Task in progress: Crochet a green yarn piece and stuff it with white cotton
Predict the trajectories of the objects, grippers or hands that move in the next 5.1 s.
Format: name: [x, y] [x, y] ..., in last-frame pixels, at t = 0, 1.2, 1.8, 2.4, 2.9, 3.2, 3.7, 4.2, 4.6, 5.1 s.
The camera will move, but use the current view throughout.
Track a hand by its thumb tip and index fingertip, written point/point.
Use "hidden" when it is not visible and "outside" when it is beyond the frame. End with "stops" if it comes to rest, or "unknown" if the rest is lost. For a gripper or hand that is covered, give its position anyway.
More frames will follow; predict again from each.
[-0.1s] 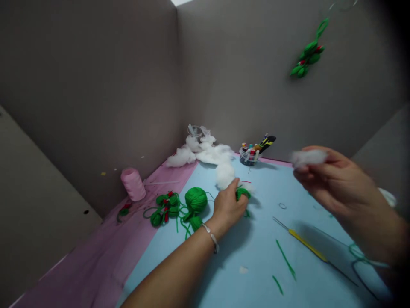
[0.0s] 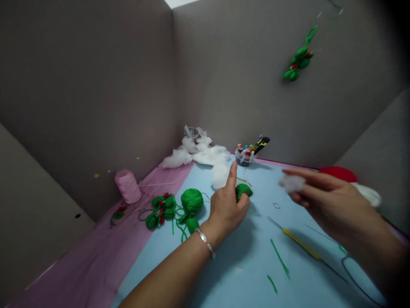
green crocheted piece: [243, 192] [275, 210] [279, 216] [271, 216] [270, 218] [277, 220] [283, 222] [269, 220] [279, 221] [281, 224]
small white cotton tuft: [292, 183] [271, 213] [279, 222] [274, 222] hidden hidden hidden [276, 230] [281, 230] hidden
left hand: [243, 195]/[234, 166] [275, 218]/[283, 208] [281, 220]/[295, 216] [277, 226]/[279, 210] [270, 226]/[284, 221] [278, 231]/[275, 209] [283, 235]/[285, 224] [271, 230]/[269, 218] [273, 237]/[278, 214] [287, 244]/[281, 215]
right hand: [292, 178]/[284, 172] [288, 227]/[272, 212] [284, 219]/[279, 204] [281, 224]/[276, 220] [272, 221]/[275, 216] [280, 220]/[276, 215] [286, 223]/[286, 222] [276, 222]/[277, 225] [276, 224]/[276, 215] [278, 222]/[278, 219]

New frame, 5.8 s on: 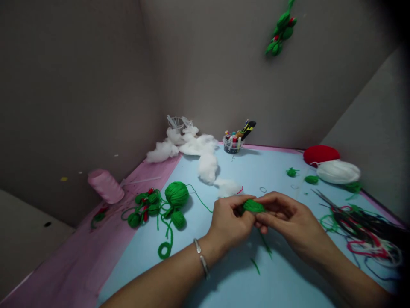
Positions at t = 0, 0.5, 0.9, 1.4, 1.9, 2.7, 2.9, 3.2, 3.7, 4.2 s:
green crocheted piece: [254, 207] [263, 208] [259, 206] [258, 207] [261, 205] [261, 208] [253, 207] [259, 207] [260, 202] [265, 207]
left hand: [257, 214]/[267, 205] [263, 222]/[268, 204] [251, 210]/[252, 213] [249, 211]/[250, 214] [260, 208]/[251, 211] [253, 214]/[254, 219] [262, 207]/[252, 207] [256, 210]/[258, 214] [254, 208]/[254, 224] [275, 223]/[264, 231]
right hand: [253, 213]/[255, 206] [261, 207]/[269, 208] [255, 208]/[262, 209] [255, 209]/[263, 211] [261, 208]/[264, 204] [262, 210]/[255, 205] [260, 213]/[252, 204] [260, 211]/[258, 206] [259, 204]/[252, 193] [266, 209]/[256, 201]

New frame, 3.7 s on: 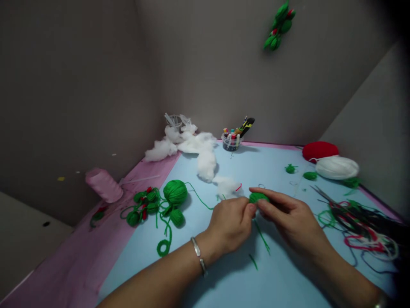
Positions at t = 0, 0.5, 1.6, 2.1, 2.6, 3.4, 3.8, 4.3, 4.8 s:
green crocheted piece: [258, 198] [263, 204] [248, 194] [253, 201] [242, 196] [249, 203] [244, 206] [234, 197] [234, 198]
small white cotton tuft: hidden hidden [250, 200] [257, 206] [246, 204] hidden hidden hidden hidden
left hand: [252, 205]/[252, 220] [272, 219]/[261, 228] [243, 198]/[252, 183] [261, 213]/[258, 196] [250, 199]/[244, 191] [254, 209]/[257, 197] [252, 214]/[253, 205] [240, 202]/[241, 195] [236, 202]/[244, 202]
right hand: [257, 201]/[250, 191] [264, 206]/[254, 198] [258, 199]/[257, 186] [254, 203]/[252, 197] [258, 204]/[252, 198] [260, 205]/[254, 207] [259, 210]/[253, 212] [240, 215]/[237, 202] [268, 194]/[267, 210]

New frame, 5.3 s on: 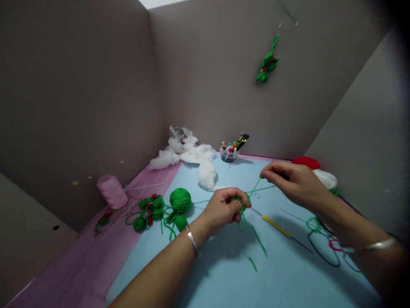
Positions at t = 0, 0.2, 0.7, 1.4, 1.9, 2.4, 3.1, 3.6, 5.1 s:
green crocheted piece: [239, 202] [229, 193] [227, 194] [242, 202] [249, 207] [252, 209] [257, 213] [257, 214] [245, 207]
small white cotton tuft: hidden hidden hidden [244, 206] hidden hidden [257, 217] [257, 216] hidden
yellow-handled crochet hook: [277, 226] [277, 226] [273, 221] [276, 203] [273, 213] [278, 219] [277, 212] [277, 208] [280, 227]
left hand: [246, 207]/[248, 207] [236, 198]/[235, 193] [231, 201]/[229, 183] [249, 203]/[245, 193] [252, 211]/[238, 195] [255, 213]/[242, 205] [257, 209]/[249, 214] [237, 187]/[234, 197] [245, 213]/[245, 205]
right hand: [261, 173]/[264, 181] [241, 164]/[241, 169] [272, 222]/[271, 224] [267, 205]/[263, 211] [251, 214]/[247, 201] [255, 213]/[257, 196] [253, 216]/[251, 204] [258, 217]/[250, 204] [258, 212]/[253, 207]

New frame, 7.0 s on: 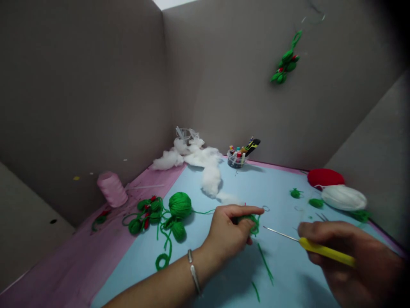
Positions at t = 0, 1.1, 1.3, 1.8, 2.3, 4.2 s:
green crocheted piece: [250, 223] [247, 217] [249, 220] [258, 225] [259, 227] [249, 216]
yellow-handled crochet hook: [327, 252] [293, 258] [311, 265] [307, 256] [304, 257] hidden
left hand: [254, 223]/[266, 213] [256, 220]/[243, 207] [258, 223]/[261, 215] [271, 227]/[268, 225] [281, 237]/[273, 226] [258, 222]/[258, 210]
right hand: [332, 243]/[311, 237] [269, 236]/[266, 210] [279, 245]/[264, 217] [274, 230]/[265, 214] [279, 231]/[272, 217] unknown

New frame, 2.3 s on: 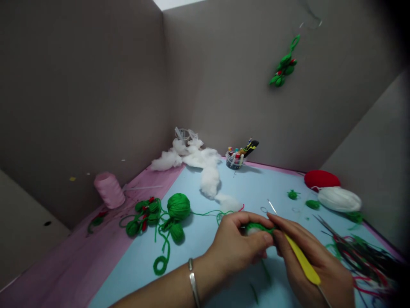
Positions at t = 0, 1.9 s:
green crocheted piece: [258, 228] [248, 218]
left hand: [280, 239]/[272, 227] [257, 224]/[257, 212]

